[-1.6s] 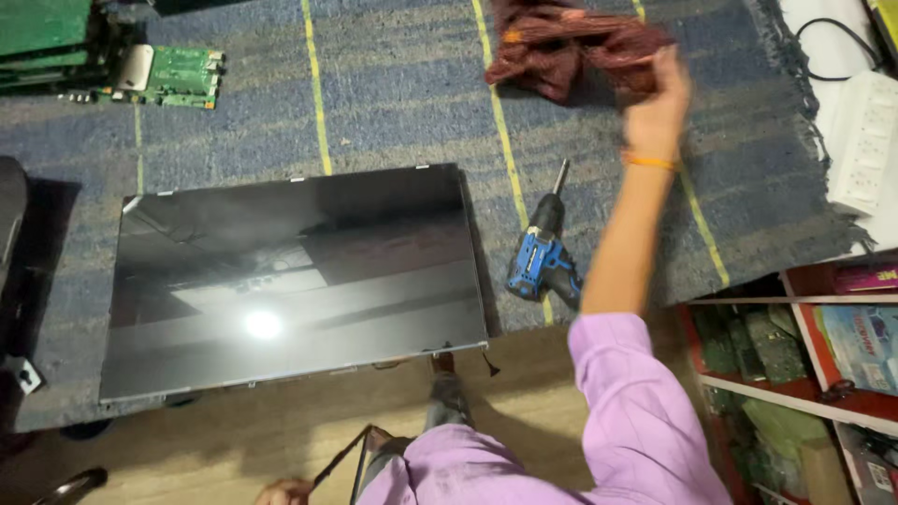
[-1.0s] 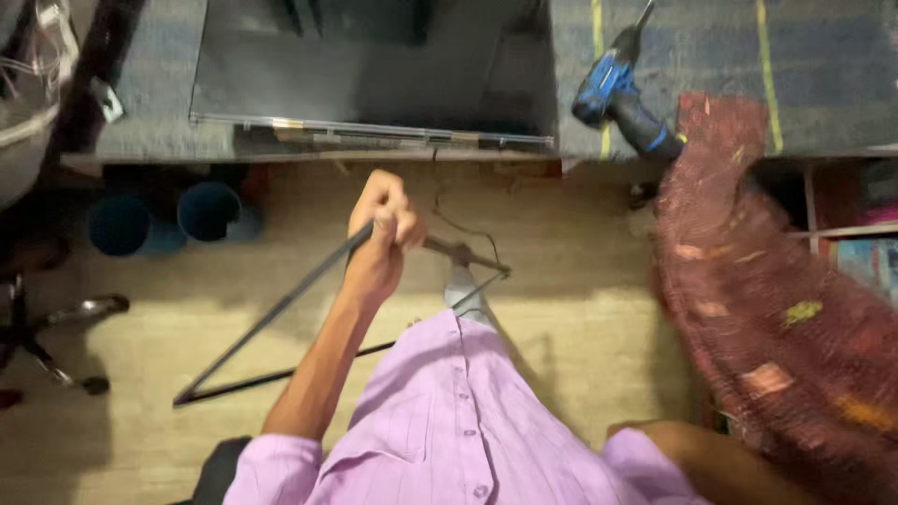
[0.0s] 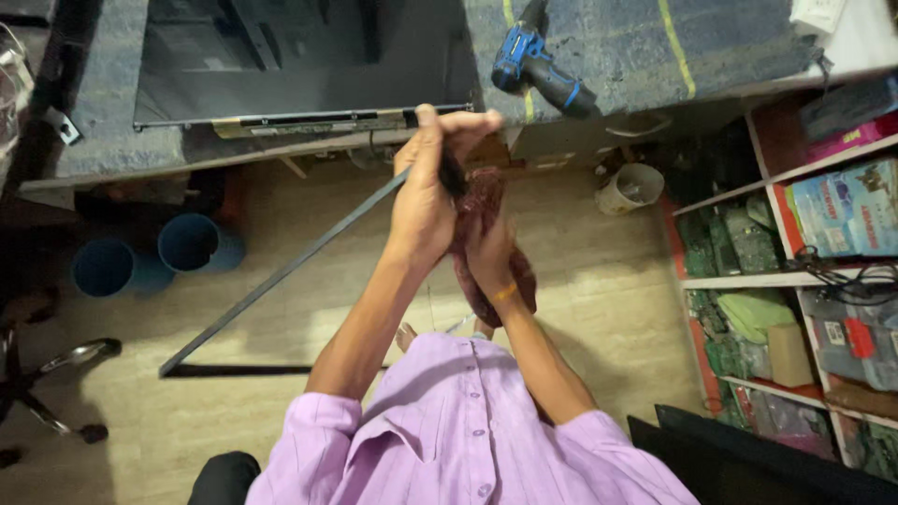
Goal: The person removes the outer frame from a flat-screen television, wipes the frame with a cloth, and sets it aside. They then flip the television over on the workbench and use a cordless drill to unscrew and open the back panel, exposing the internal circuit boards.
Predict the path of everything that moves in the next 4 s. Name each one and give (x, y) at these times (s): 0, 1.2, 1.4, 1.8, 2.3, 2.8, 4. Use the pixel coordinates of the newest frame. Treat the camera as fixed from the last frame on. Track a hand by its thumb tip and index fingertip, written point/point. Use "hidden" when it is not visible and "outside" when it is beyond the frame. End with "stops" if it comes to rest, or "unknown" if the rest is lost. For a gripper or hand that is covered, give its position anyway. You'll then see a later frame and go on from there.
maroon patterned cloth: (485, 231) (464, 207) (501, 214) (496, 208) (498, 217) (553, 189) hidden
black plastic TV bezel frame: (337, 229) (343, 212) (383, 145) (339, 201) (367, 159) (417, 198) (388, 174)
left hand: (427, 115)/(484, 125) (337, 106)/(379, 138) (276, 101)/(334, 135) (316, 134)/(364, 158) (203, 176)/(277, 193) (231, 255)/(309, 213) (373, 202)/(389, 196)
right hand: (465, 203)/(484, 173) (442, 222)/(436, 202) (453, 218)/(448, 192) (447, 188)/(445, 167) (512, 216)/(500, 207) (504, 184)/(494, 178) unknown

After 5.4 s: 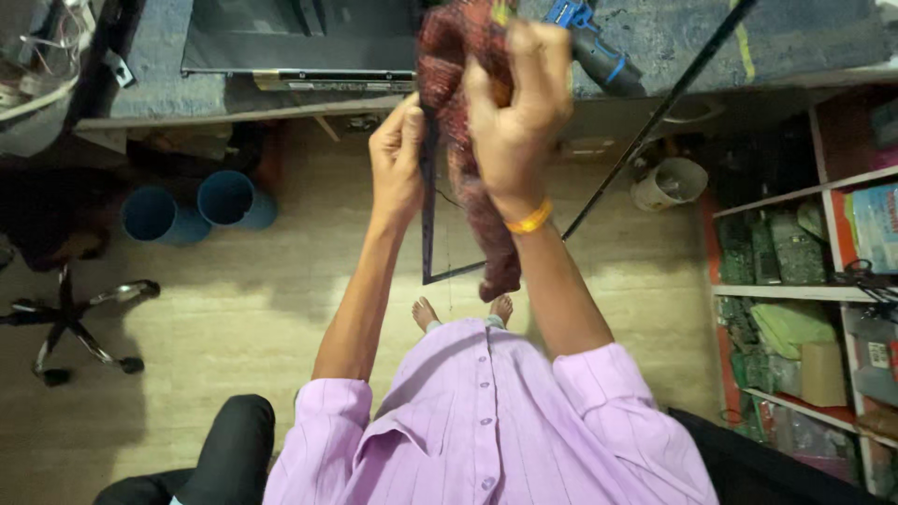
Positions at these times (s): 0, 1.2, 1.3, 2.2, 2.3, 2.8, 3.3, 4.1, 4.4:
maroon patterned cloth: (460, 126) (507, 225) (509, 219) (516, 236) (515, 225) (517, 222) (413, 153) (363, 111) (441, 236)
black plastic TV bezel frame: (428, 175) (365, 104) (370, 123) (373, 136) (374, 124) (371, 134) (371, 90) (353, 27) (352, 122)
left hand: (410, 107)/(430, 87) (318, 85)/(343, 57) (317, 86)/(342, 57) (276, 66)/(305, 31) (274, 62)/(303, 28) (281, 72)/(306, 37) (333, 89)/(362, 59) (376, 104)/(384, 77) (283, 78)/(310, 44)
right hand: (477, 92)/(485, 74) (419, 193)/(414, 169) (414, 194)/(410, 173) (423, 205)/(426, 190) (423, 204)/(426, 190) (422, 190)/(424, 176) (421, 145)/(426, 123) (366, 88)/(377, 73) (451, 237)/(456, 227)

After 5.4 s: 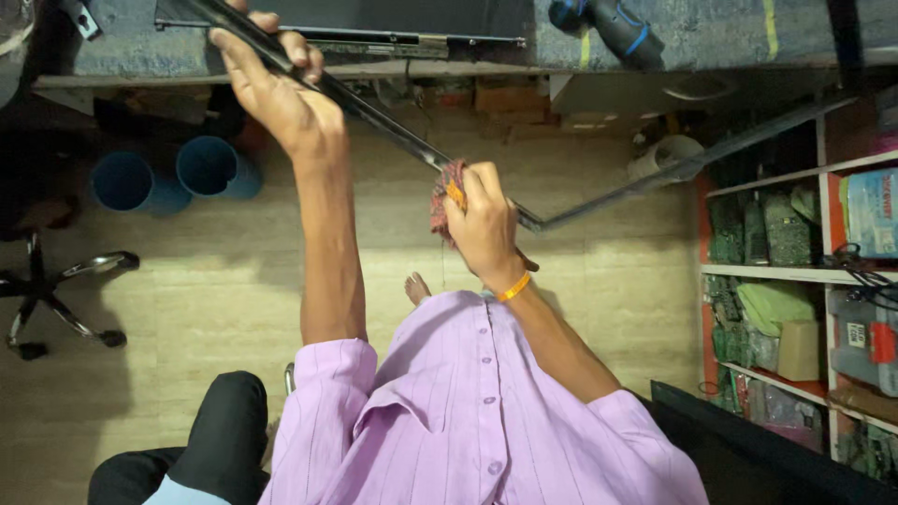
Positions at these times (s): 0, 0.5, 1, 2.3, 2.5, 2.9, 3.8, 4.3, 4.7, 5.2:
maroon patterned cloth: (449, 201) (469, 241) (445, 200) (563, 204) (457, 248) (492, 223) (619, 136) (545, 181) (516, 234) (629, 217)
black plastic TV bezel frame: (372, 116) (371, 129) (372, 116) (389, 123) (405, 117) (404, 117) (410, 48) (295, 137) (251, 196) (279, 246)
left hand: (195, 38)/(211, 2) (208, 42)/(225, 3) (243, 58)/(262, 21) (268, 51)/(300, 31) (278, 50)/(302, 18) (275, 51)/(297, 13) (393, 98)/(415, 84) (232, 113)/(291, 107) (63, 103)/(99, 82) (129, 235)/(155, 214)
right hand: (466, 202)/(469, 183) (470, 199)/(472, 188) (447, 187)/(456, 174) (553, 193)/(569, 188) (471, 222)/(479, 207) (489, 210)/(495, 202) (763, 0)/outside (560, 144)/(563, 138) (516, 199)/(530, 205) (709, 94)/(704, 82)

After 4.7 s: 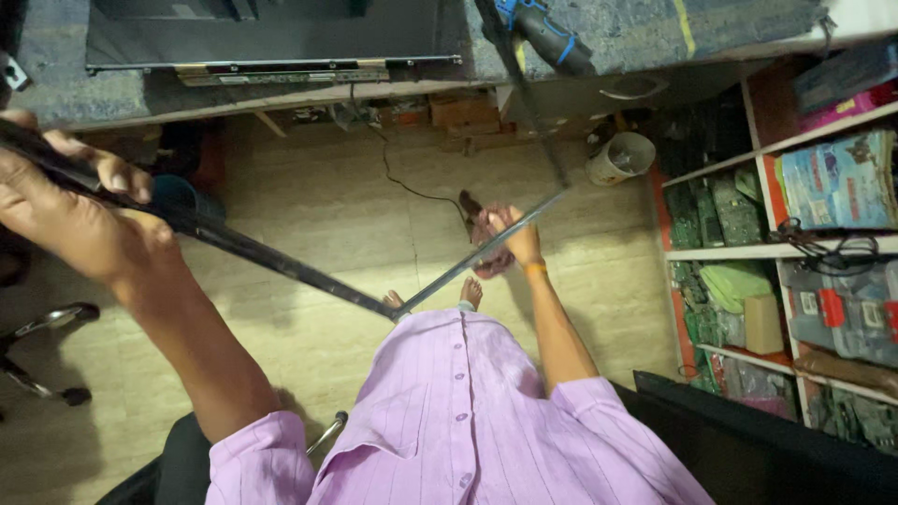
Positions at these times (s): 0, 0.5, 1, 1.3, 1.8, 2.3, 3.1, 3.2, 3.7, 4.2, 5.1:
maroon patterned cloth: (488, 241) (599, 209) (617, 93) (623, 53) stops
black plastic TV bezel frame: (210, 236) (249, 282) (266, 273) (185, 308) (329, 242) (260, 403) (280, 407) (279, 408) (310, 391) (357, 355) (158, 415)
left hand: outside/(33, 137) (84, 290)/(111, 265) (142, 290)/(162, 261) (218, 349)/(236, 302) (306, 387)/(312, 359) (68, 490)/(123, 429) (116, 492)/(147, 440) (117, 488)/(149, 437) (167, 449)/(197, 408) (221, 396)/(249, 359) (120, 461)/(175, 394)
right hand: (483, 207)/(498, 211) (649, 90)/(643, 79) outside (409, 233)/(384, 193) (475, 200)/(455, 175) (484, 225)/(456, 218) (482, 203)/(477, 191) (484, 205)/(478, 195) (509, 200)/(506, 188) (534, 193)/(529, 188) (435, 256)/(430, 239)

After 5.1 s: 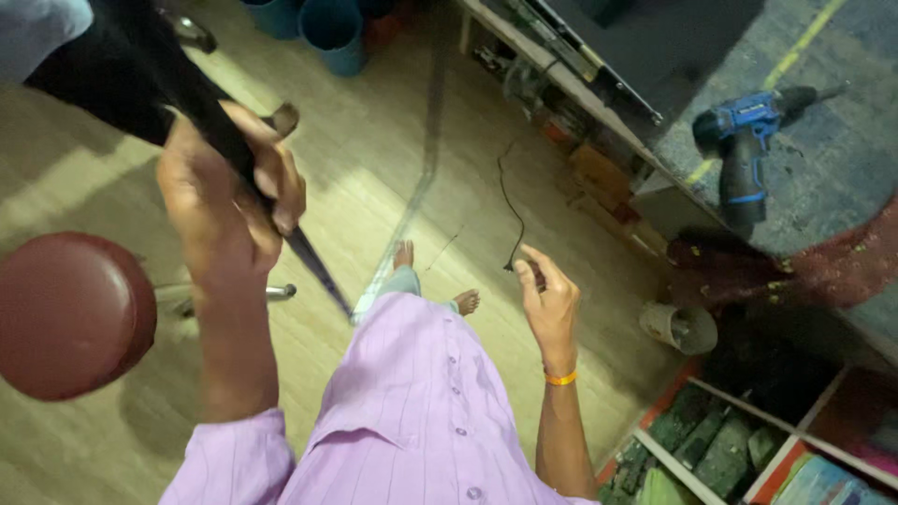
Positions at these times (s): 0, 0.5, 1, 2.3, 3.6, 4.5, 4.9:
black plastic TV bezel frame: (246, 161) (420, 302) (410, 257) (503, 68) (493, 74) (494, 96) (515, 103)
left hand: (190, 165)/(268, 158) (403, 308)/(423, 283) (405, 285)/(411, 253) outside outside outside outside
right hand: (523, 265)/(528, 248) (501, 275)/(525, 241) (438, 203)/(461, 174) (687, 166)/(695, 165) (675, 173)/(655, 190) (659, 227)/(643, 242) (709, 200)/(690, 219)

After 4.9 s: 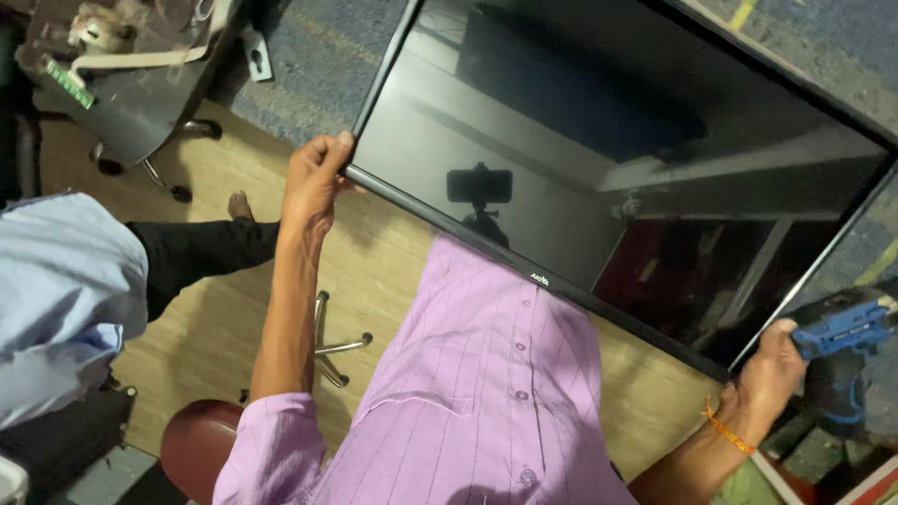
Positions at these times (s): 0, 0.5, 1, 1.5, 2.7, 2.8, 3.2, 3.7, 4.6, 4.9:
black plastic TV bezel frame: (537, 279) (537, 281) (499, 288) (495, 290) (562, 279) stops
left hand: (345, 132)/(347, 154) (342, 139)/(347, 157) (293, 154)/(299, 161) (285, 161)/(287, 173) outside outside outside outside (424, 68)/(412, 107) (389, 120)/(387, 159)
right hand: (785, 326)/(760, 342) (780, 316)/(769, 315) (705, 375)/(708, 367) (704, 369)/(705, 370) outside outside outside outside outside outside

